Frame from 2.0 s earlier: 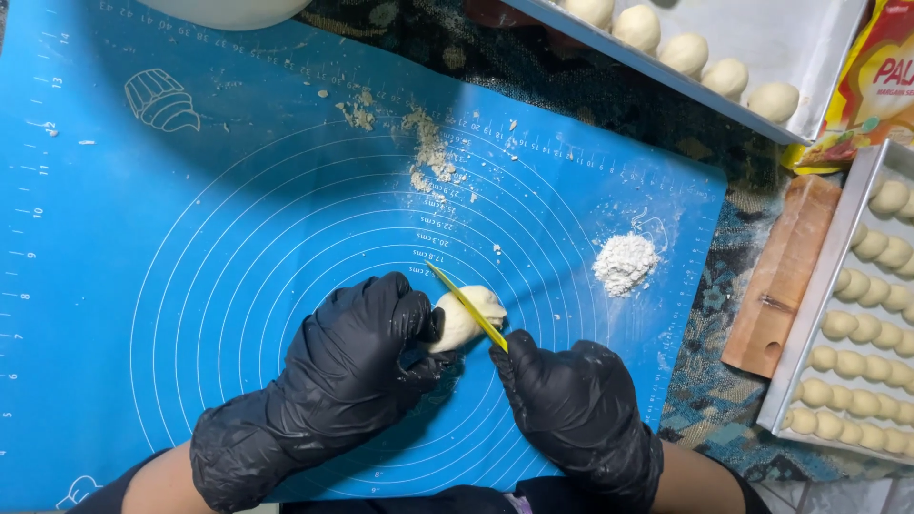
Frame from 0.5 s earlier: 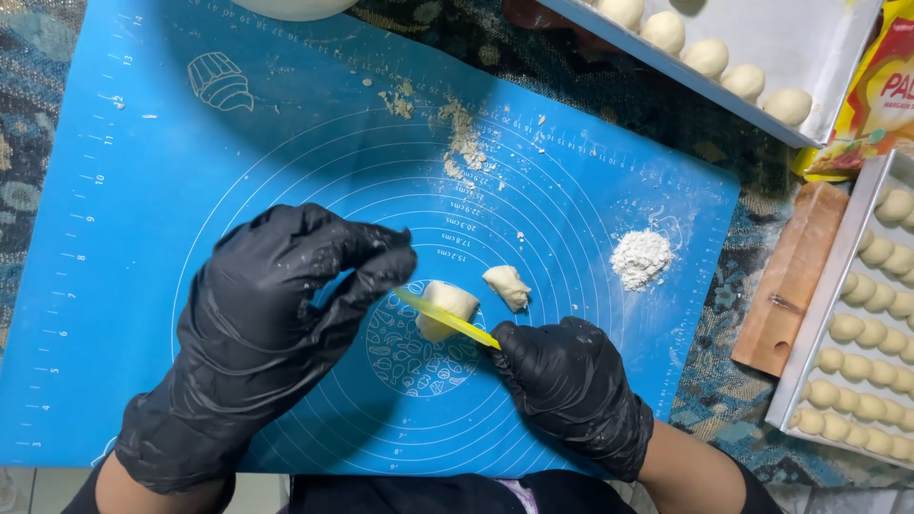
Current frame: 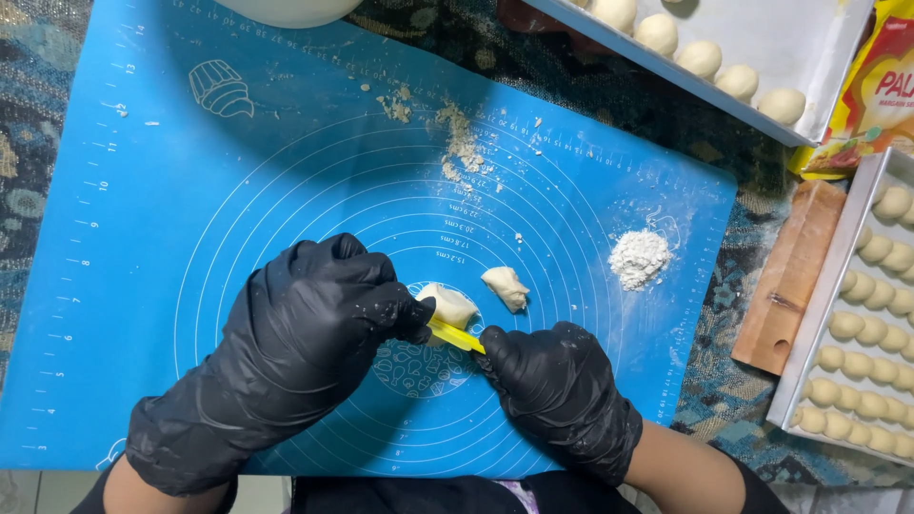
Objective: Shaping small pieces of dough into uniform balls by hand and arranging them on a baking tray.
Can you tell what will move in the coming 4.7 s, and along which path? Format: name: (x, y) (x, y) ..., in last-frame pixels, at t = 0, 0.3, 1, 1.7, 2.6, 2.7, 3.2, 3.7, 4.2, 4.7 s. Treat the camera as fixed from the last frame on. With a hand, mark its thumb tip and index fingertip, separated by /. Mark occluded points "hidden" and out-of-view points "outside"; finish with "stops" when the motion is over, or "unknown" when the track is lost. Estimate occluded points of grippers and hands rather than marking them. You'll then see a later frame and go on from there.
yellow plastic spatula: (457, 337) (457, 331) (463, 331) (459, 323) (601, 258) (704, 221) (787, 231) (815, 223) stops
large piece of dough: (450, 304) (452, 304) (448, 310) (452, 303) (453, 303) (453, 303) (464, 307) (436, 278) (390, 297) (352, 274)
flat piece of dough: (431, 337) (434, 334) (425, 330) (440, 336) (429, 356) (445, 352) (436, 342) stops
left hand: (425, 315)/(402, 308) (393, 287)/(413, 294) (442, 363)/(460, 285) (438, 390)/(432, 333) (437, 371)/(419, 352) (443, 345)/(404, 336) (477, 320)/(464, 329) (445, 303)/(429, 257) (420, 304)/(410, 286) (382, 291)/(365, 256)
right hand: (498, 356)/(482, 329) (494, 356)/(482, 325) (510, 372)/(502, 335) (501, 370)/(495, 332) (612, 316)/(609, 287) (686, 261)/(688, 241) (787, 241)/(864, 197) (848, 228)/(847, 205) (670, 254)/(673, 266) (662, 247)/(699, 236)

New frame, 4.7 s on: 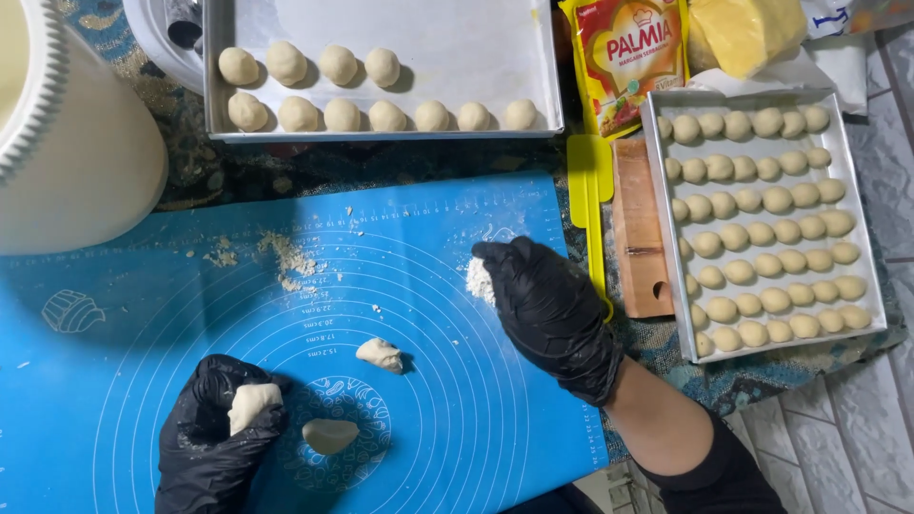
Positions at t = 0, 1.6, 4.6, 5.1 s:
right hand: (496, 265)/(502, 249) (531, 197)/(552, 180) (579, 153)/(570, 124) (609, 121)/(623, 156)

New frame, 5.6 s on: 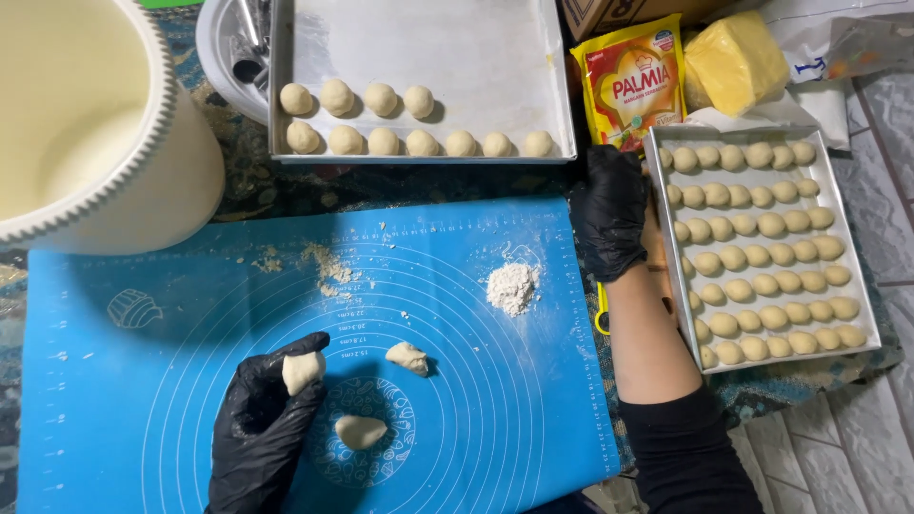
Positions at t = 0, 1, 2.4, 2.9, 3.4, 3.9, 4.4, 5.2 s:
large piece of dough: (301, 371) (278, 377) (291, 367) (298, 389) (311, 393) (398, 362) (385, 406) (351, 365)
left hand: (322, 479)/(310, 440) (277, 376)/(273, 360) (286, 373)/(291, 339) (290, 388)/(299, 398) (321, 390)/(323, 369) (413, 409)/(376, 346) (389, 416)/(406, 427) (352, 394)/(361, 380)
right hand: (573, 163)/(590, 140) (635, 147)/(633, 140) (757, 198)/(752, 222) (714, 198)/(707, 225) (480, 306)/(441, 302) (391, 342)/(406, 316) (401, 366)/(388, 376) (390, 361)/(393, 363)

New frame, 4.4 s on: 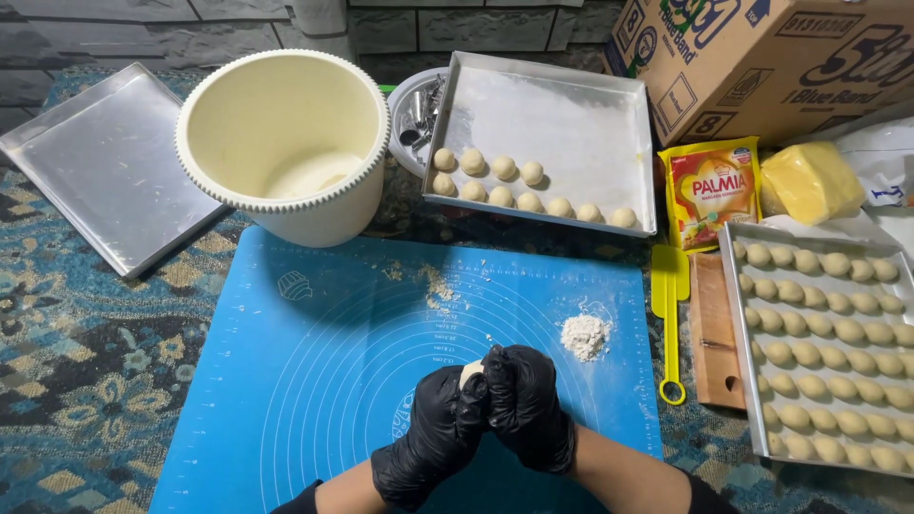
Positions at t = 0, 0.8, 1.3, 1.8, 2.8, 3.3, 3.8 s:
large piece of dough: (473, 374) (451, 338) (479, 332) (470, 323) (472, 332) (457, 332) (467, 359)
left hand: (475, 383)/(482, 403) (454, 353)/(460, 348) (474, 340)/(450, 292) (449, 334)/(445, 326) (457, 336)/(457, 331) (453, 347)/(458, 318) (457, 397)/(430, 410)
right hand: (498, 334)/(478, 354) (479, 345)/(478, 352) (480, 346)/(483, 330) (477, 341)/(484, 315) (509, 325)/(489, 311) (460, 351)/(464, 313) (468, 348)/(465, 319)

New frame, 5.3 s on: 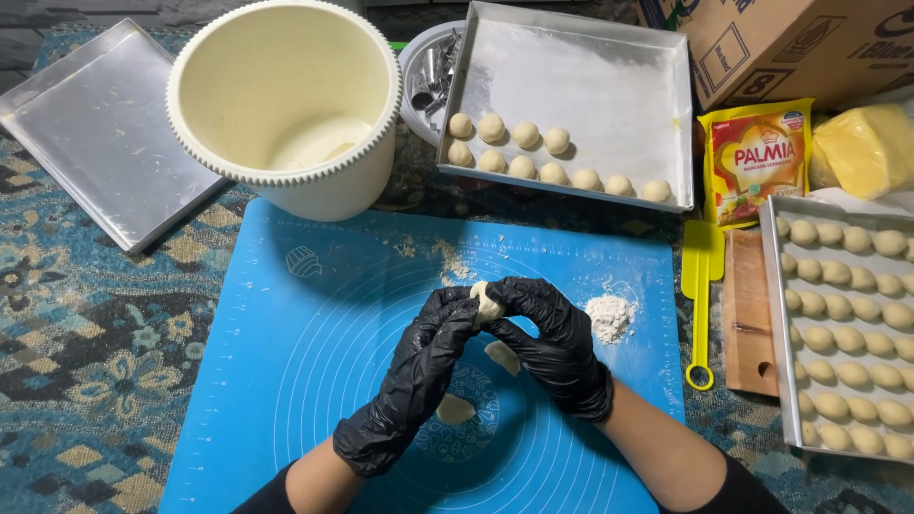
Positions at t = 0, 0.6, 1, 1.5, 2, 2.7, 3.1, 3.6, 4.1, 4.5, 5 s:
large piece of dough: (486, 303) (493, 298) (488, 317) (492, 315) (475, 301) (480, 319) (485, 335) (467, 324) (483, 334) (492, 336) (493, 342)
left hand: (470, 311)/(487, 291) (488, 328)/(462, 258) (481, 342)/(462, 276) (494, 340)/(479, 287) (463, 312)/(461, 297) (463, 316)/(458, 302) (476, 329)/(490, 321) (474, 316)/(484, 303) (471, 324)/(471, 306) (479, 336)/(492, 314) (496, 346)/(509, 332)
right hand: (492, 321)/(496, 288) (504, 316)/(488, 266) (490, 320)/(477, 295) (505, 309)/(497, 288) (508, 307)/(498, 284) (479, 346)/(482, 295) (483, 328)/(486, 303) (469, 351)/(475, 296) (475, 368)/(477, 307) (476, 343)/(479, 307) (484, 349)/(481, 313)

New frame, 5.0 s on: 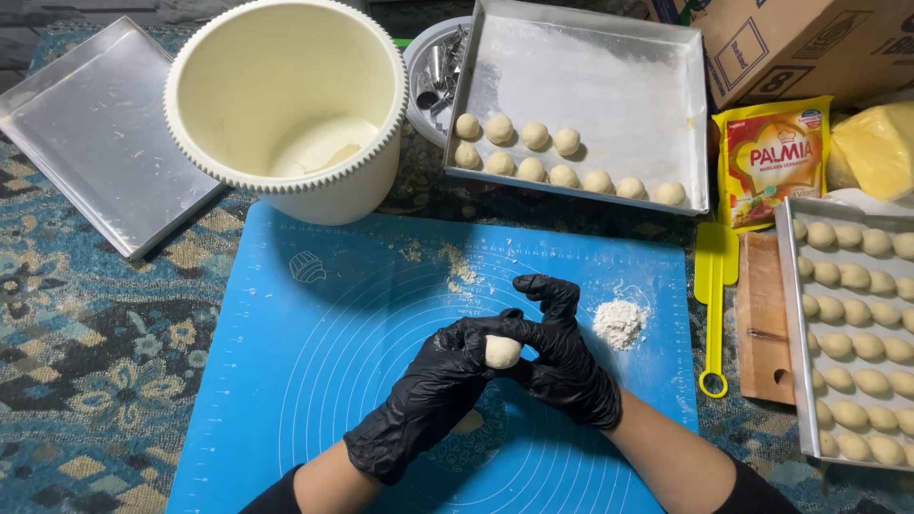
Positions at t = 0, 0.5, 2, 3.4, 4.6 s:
large piece of dough: (501, 351) (517, 316) (492, 336) (499, 340) (496, 343)
left hand: (505, 356)/(517, 340) (454, 309)/(465, 269) (494, 340)/(500, 303) (506, 347)/(528, 308) (504, 342)/(506, 337)
right hand: (492, 357)/(489, 321) (494, 339)/(510, 288) (480, 340)/(485, 309) (491, 346)/(494, 319) (490, 348)/(493, 310)

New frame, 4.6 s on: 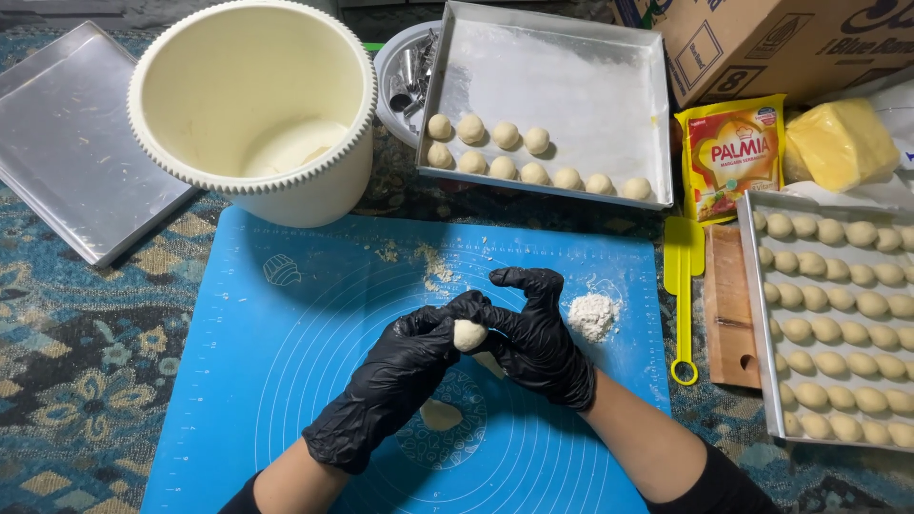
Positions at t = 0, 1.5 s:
large piece of dough: (470, 334) (447, 299)
left hand: (477, 332)/(479, 328) (446, 310)/(447, 277)
right hand: (465, 340)/(466, 303) (466, 324)/(470, 283)

